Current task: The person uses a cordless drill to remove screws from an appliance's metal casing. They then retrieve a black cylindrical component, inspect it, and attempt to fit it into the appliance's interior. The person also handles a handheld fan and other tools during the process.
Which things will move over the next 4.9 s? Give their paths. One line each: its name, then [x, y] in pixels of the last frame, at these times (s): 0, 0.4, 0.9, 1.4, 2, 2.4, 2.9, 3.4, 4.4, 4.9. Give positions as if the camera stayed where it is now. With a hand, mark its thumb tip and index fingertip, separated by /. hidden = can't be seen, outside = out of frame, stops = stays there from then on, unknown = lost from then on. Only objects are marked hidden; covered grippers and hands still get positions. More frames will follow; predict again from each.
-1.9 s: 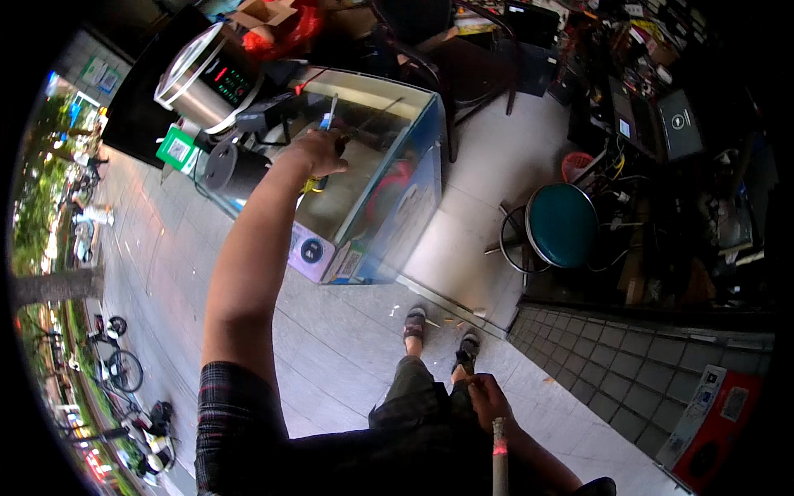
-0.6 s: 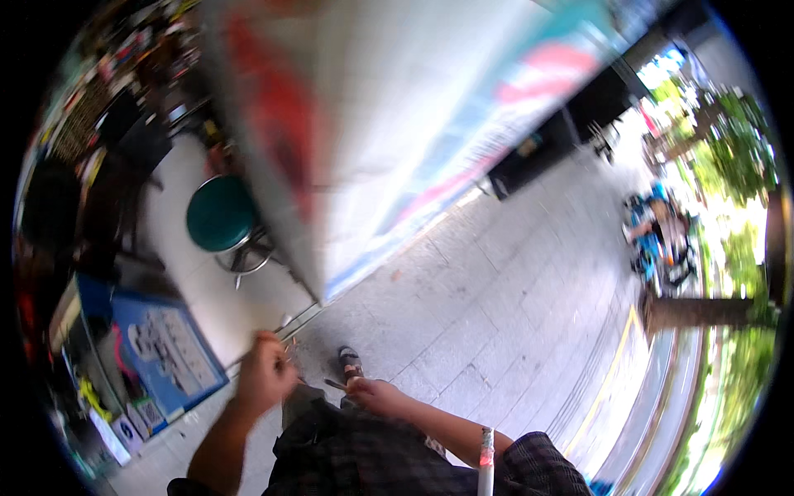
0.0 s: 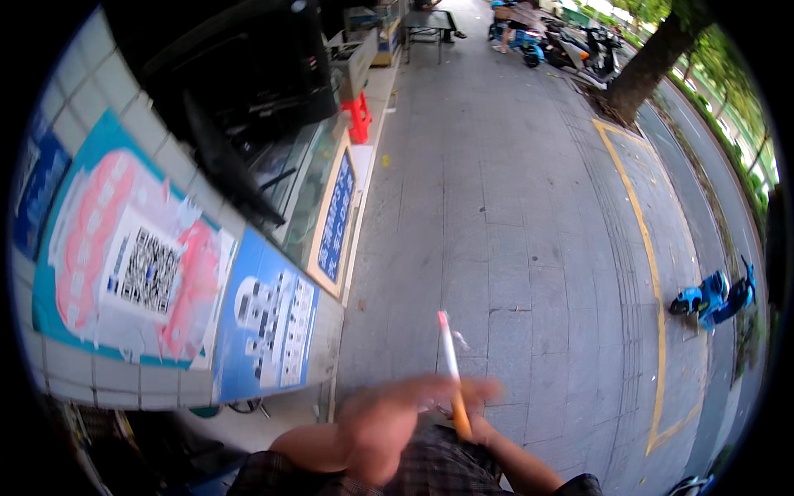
small wooden-handled paintbrush: [423, 409] [476, 377] [476, 229] [468, 217] [376, 98] [378, 99] [349, 95] [328, 80] [363, 29] hidden
lit cigarette: [452, 370] [346, 387] [348, 360] hidden hidden hidden hidden hidden [477, 128] [307, 265]
left hand: [396, 433]/[445, 380] [351, 385]/[345, 384] [349, 353]/[347, 353] [356, 325]/[357, 328] [398, 295]/[396, 293] [401, 283]/[397, 284] [435, 242]/[435, 250] [402, 189]/[404, 192] [440, 51]/[430, 49] [469, 244]/[447, 248]
right hand: [454, 422]/[450, 418] [480, 385]/[483, 385] [477, 190]/[463, 195] [477, 217]/[478, 215] [391, 95]/[393, 96] [387, 114]/[388, 119] [370, 42]/[362, 43] [342, 75]/[334, 73] [469, 153]/[471, 152] [427, 208]/[422, 210]

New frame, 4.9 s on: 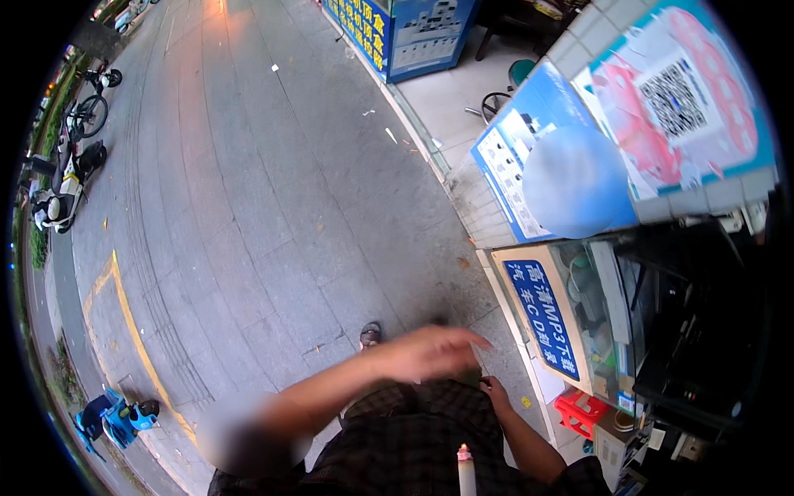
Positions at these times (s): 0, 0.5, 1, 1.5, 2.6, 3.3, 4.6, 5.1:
black cylindrical lens assembly: hidden outside outside outside outside [356, 23] [519, 410] [544, 465]
left hand: [450, 376]/[469, 357] [314, 364]/[314, 358] [248, 195]/[245, 182] [312, 16]/[302, 9] outside outside/[367, 10] [547, 417]/[567, 415] [556, 472]/[571, 462]
right hand: [481, 387]/[483, 381] [475, 269]/[476, 273] [369, 99]/[373, 94] outside outside outside [489, 459]/[499, 438] [495, 490]/[492, 475]

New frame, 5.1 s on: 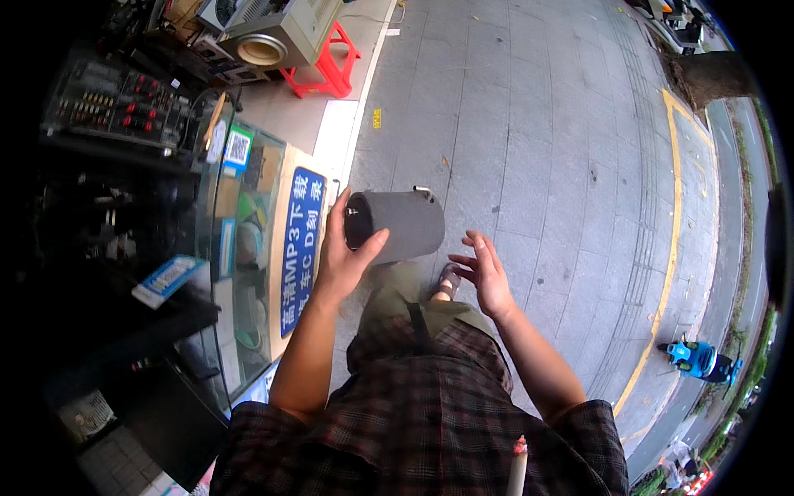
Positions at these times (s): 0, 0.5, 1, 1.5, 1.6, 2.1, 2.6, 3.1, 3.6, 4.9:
black cylindrical lens assembly: [393, 226] [373, 76] outside outside outside outside outside outside outside outside
long wooden-handled cleaning brush: hidden hidden hidden hidden hidden hidden hidden outside [291, 15] [263, 2]
left hand: [382, 234]/[352, 193] [359, 75]/[343, 79] [344, 3]/outside outside outside outside outside [265, 0]/[261, 8] [266, 32]/[264, 36] [264, 7]/[262, 3]
right hand: [481, 241]/[467, 236] [497, 224]/[508, 215] [477, 74]/[467, 67] outside outside outside outside outside outside outside

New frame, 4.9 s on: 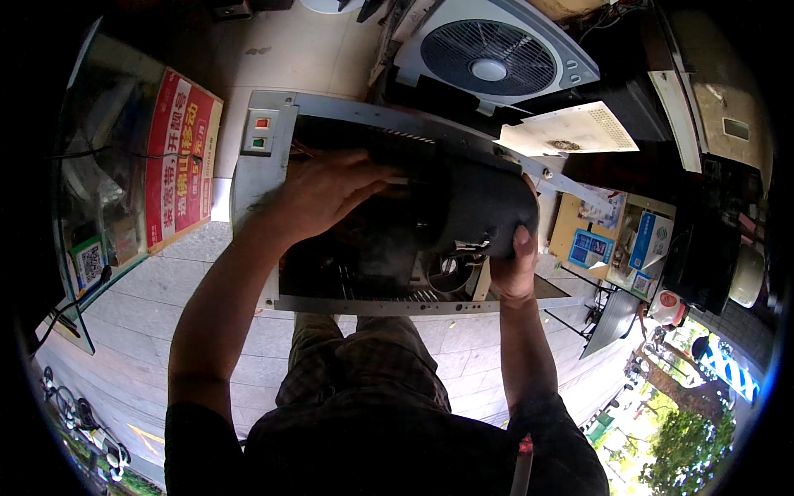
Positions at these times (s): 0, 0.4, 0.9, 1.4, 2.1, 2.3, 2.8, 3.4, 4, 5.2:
black cylindrical lens assembly: [474, 208] [473, 210] [470, 209] [465, 207] [464, 207] [463, 208] [461, 208] [463, 205] stops
left hand: [371, 189]/[395, 175] [370, 189]/[392, 174] [378, 191]/[390, 178] [377, 193]/[388, 185] [377, 196]/[391, 184] [377, 197]/[390, 185] [376, 198]/[389, 184] [380, 200]/[389, 179] [383, 201]/[388, 194] [393, 190]/[394, 187]
right hand: [527, 235]/[520, 178] [522, 238]/[517, 177] [517, 240]/[516, 178] [508, 240]/[512, 178] [506, 237]/[509, 176] [509, 236]/[509, 173] [502, 234]/[506, 174] [507, 233]/[511, 173] [499, 240]/[511, 175] [502, 232]/[515, 172]

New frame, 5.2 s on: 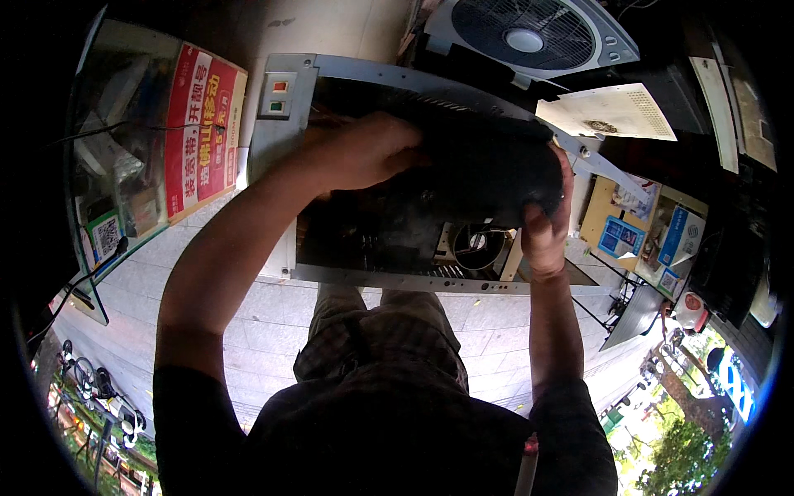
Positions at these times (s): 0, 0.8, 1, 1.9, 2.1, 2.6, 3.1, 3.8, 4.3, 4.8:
black cylindrical lens assembly: [491, 172] [527, 116] [517, 91] [518, 110] [512, 114] [506, 144] [509, 156] [509, 159] stops
long wooden-handled cleaning brush: hidden [437, 160] [442, 160] [473, 166] [395, 211] [404, 223] [413, 167] [423, 175] [424, 184] [426, 184]
left hand: [419, 157]/[421, 155] [402, 143]/[401, 140] [389, 148]/[393, 135] [422, 175]/[430, 152] [388, 204]/[404, 173] [399, 237]/[422, 214] [401, 181]/[412, 156] [409, 190]/[414, 166] [408, 199]/[420, 178] [410, 200]/[424, 178]
right hand: [535, 209]/[551, 145] [568, 137]/[587, 86] [575, 106]/[584, 52] [558, 124]/[573, 81] [560, 125]/[568, 84] [562, 152]/[549, 116] [563, 167]/[552, 125] [563, 176]/[549, 126] [560, 187]/[553, 130] [559, 191]/[558, 131]

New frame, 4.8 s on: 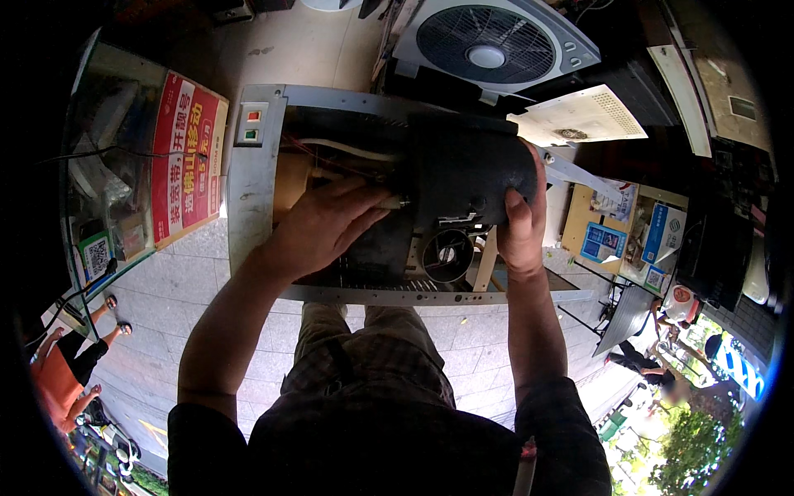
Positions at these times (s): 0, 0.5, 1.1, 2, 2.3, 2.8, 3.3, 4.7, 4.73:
left hand: [377, 217]/[389, 195] [379, 215]/[387, 206] [375, 216]/[387, 194] [382, 218]/[386, 199] [384, 213]/[387, 193] [382, 213]/[381, 219] [387, 226]/[392, 213] [384, 227]/[386, 221] [384, 226]/[386, 222]

